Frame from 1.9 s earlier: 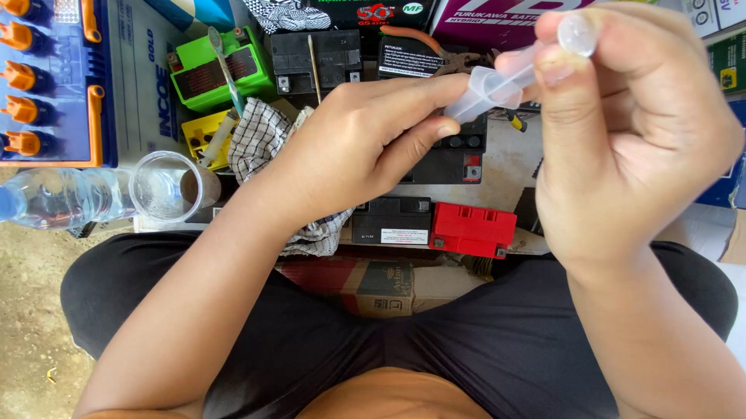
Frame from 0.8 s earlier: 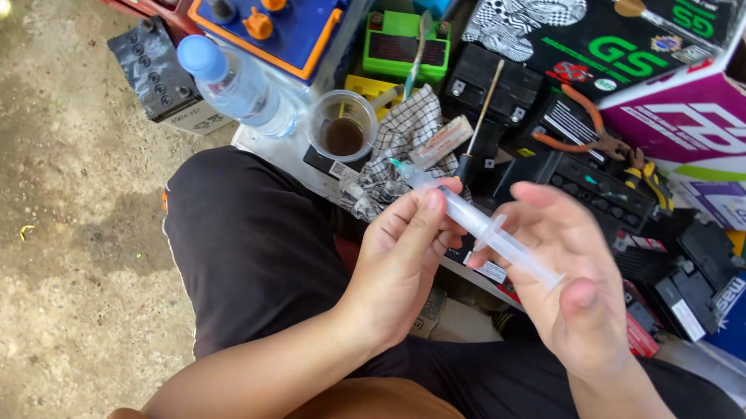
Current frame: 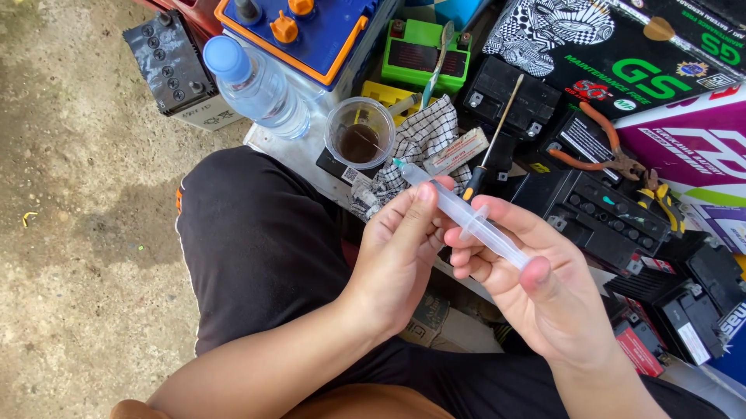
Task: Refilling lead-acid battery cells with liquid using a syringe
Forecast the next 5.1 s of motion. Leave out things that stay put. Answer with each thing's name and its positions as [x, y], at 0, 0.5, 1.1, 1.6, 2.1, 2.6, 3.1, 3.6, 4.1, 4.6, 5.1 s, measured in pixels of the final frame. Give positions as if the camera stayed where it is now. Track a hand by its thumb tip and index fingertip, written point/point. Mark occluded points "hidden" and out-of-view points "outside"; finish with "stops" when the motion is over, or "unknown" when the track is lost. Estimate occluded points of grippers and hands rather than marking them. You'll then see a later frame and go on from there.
clear plastic syringe with green needle hub: [459, 213] [451, 206] [468, 194] outside outside outside outside outside outside outside [734, 188]
left hand: [426, 193]/[454, 188] [429, 195]/[458, 187] [444, 186]/[474, 179] [556, 291]/[571, 277] [645, 169]/[651, 159] [617, 189]/[645, 187] [618, 190]/[644, 186] [611, 191]/[640, 186] stops
right hand: [540, 263]/[482, 206] [509, 252]/[486, 211] [495, 246]/[500, 189] outside outside outside outside outside outside outside outside/[743, 151]

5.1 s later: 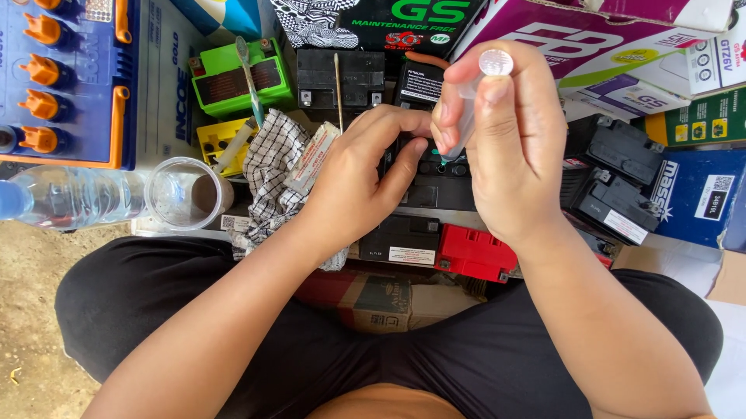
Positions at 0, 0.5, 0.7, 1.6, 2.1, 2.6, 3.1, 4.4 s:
clear plastic syringe with green needle hub: [466, 114] [479, 116] [483, 113] [491, 106] [487, 113] [509, 109] [508, 116] [543, 119]
left hand: [417, 150]/[429, 130] [419, 149]/[430, 129] [420, 149]/[432, 129] [418, 151]/[433, 128] [466, 158]/[484, 135] [478, 158]/[497, 128] stops
right hand: [491, 81]/[459, 73] [513, 83]/[477, 85] [521, 84]/[483, 86] [539, 78]/[483, 93] [516, 86]/[472, 81] [535, 71]/[525, 45] [530, 83]/[528, 50] [647, 70]/[607, 42]

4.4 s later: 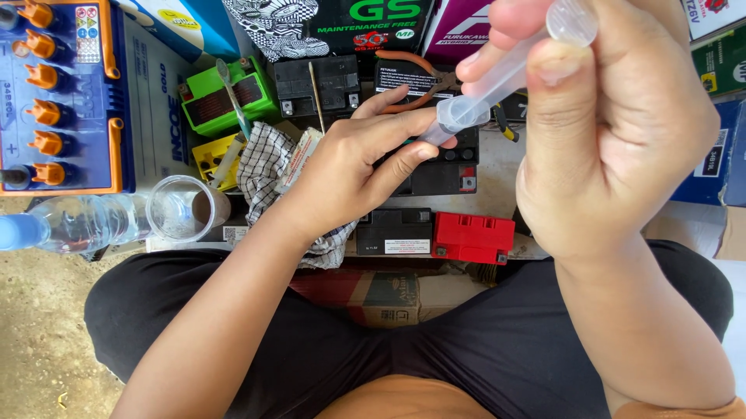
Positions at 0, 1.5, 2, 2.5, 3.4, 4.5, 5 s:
clear plastic syringe with green needle hub: [480, 99] [380, 190] [268, 276] [256, 293] [248, 285] [253, 258] [310, 207]
left hand: [433, 151]/[449, 119] [311, 209]/[342, 148] [247, 261]/[279, 244] [236, 276]/[266, 260] [233, 278]/[264, 267] [255, 271]/[285, 240] [296, 280]/[311, 230]
right hand: [548, 38]/[517, 13] [494, 214]/[484, 164] [302, 373]/[272, 241] [315, 366]/[247, 267] [296, 343]/[269, 264] [307, 287]/[295, 259] [356, 218]/[335, 166]

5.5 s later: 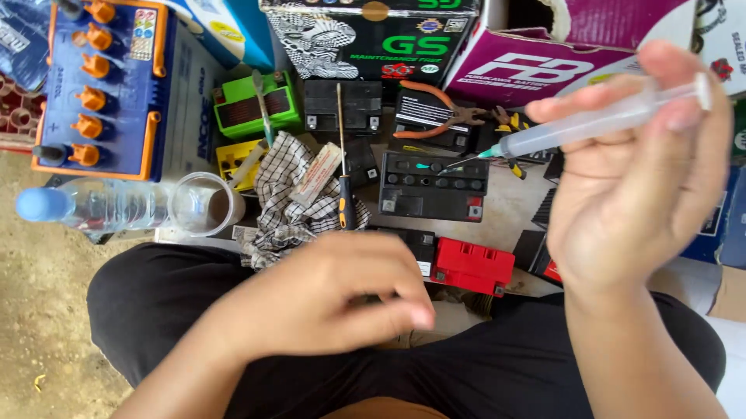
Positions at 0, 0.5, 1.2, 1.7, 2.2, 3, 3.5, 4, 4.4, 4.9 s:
clear plastic syringe with green needle hub: [589, 125] [522, 140] [478, 135] [472, 142] [477, 134] [535, 198] [202, 263] [348, 202] [591, 166] [614, 175]
left hand: [417, 318]/[419, 320] [397, 152]/[410, 142] [403, 156]/[418, 140] [401, 156]/[414, 142] [402, 157]/[418, 142] [368, 138]/[387, 119] [352, 192]/[316, 168] [347, 136]/[316, 137] [426, 182]/[444, 155] [430, 183]/[440, 166]
right hand: [685, 109]/[659, 46] [577, 119]/[546, 84] [514, 113]/[478, 85] [498, 131]/[472, 116] [518, 115]/[480, 114] [677, 210]/[658, 251] [267, 230]/[255, 220] [411, 130]/[413, 111] [607, 155]/[642, 135] [584, 155]/[646, 139]

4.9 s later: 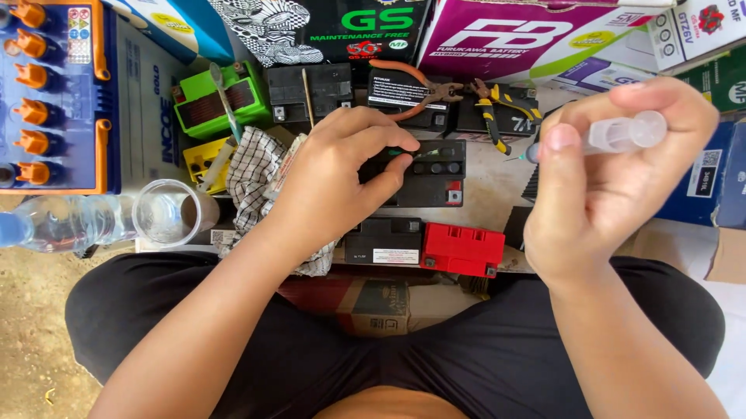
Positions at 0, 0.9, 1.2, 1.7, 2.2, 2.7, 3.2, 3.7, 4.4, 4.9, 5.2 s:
clear plastic syringe with green needle hub: [594, 140] [569, 131] [570, 124] [567, 120] [560, 121] [557, 122] [552, 115] [493, 146] [492, 138] [428, 162] [420, 141]
left hand: [401, 164]/[409, 145] [397, 183]/[408, 166] [394, 168]/[406, 149] [385, 173]/[406, 123] [395, 172]/[409, 118] [397, 167]/[408, 116] [399, 168]/[411, 111] [397, 167]/[409, 110] [402, 170]/[415, 114] [433, 200]/[428, 149] [403, 175]/[400, 152]
right hand: [562, 119]/[628, 95] [530, 123]/[588, 88] [539, 120]/[582, 85] [535, 117]/[575, 80] [530, 119]/[564, 78] [529, 119]/[558, 78] [523, 116]/[548, 76] [450, 181]/[455, 123] [459, 172]/[468, 105] [428, 151]/[426, 103] [434, 155]/[450, 83]

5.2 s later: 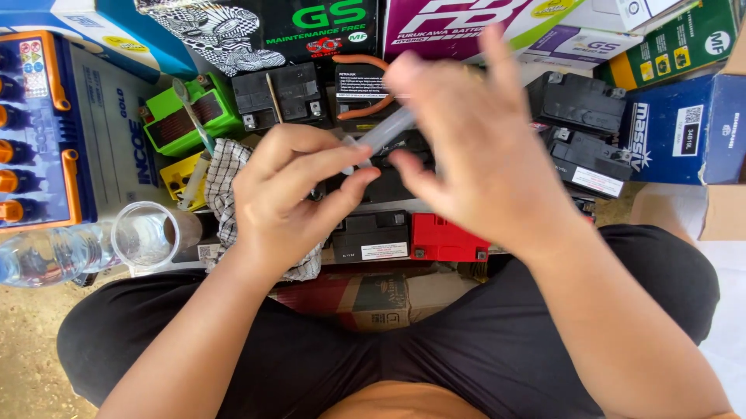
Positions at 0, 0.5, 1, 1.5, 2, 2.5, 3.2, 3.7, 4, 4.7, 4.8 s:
clear plastic syringe with green needle hub: [382, 135] [360, 112] [344, 84] [359, 99] [371, 112] stops
yellow and black cutting pliers: [480, 70] [471, 89] [491, 87] [463, 162] [441, 178] [436, 174] [440, 163] [431, 175] [432, 176] [436, 162] [436, 163]
left hand: [371, 171]/[362, 148] [329, 152]/[315, 106] [318, 143]/[297, 97] [350, 176]/[326, 139] [363, 177]/[343, 143] [362, 170]/[347, 140] [359, 164]/[345, 135] stops
right hand: [402, 149]/[400, 73] [458, 135]/[486, 57] [492, 128]/[510, 60] [488, 214]/[472, 134] [468, 216]/[440, 147] [464, 203]/[426, 147] [474, 193]/[431, 141] [458, 199]/[422, 148] [461, 199]/[423, 149] [478, 194]/[425, 144] [480, 189]/[427, 144]

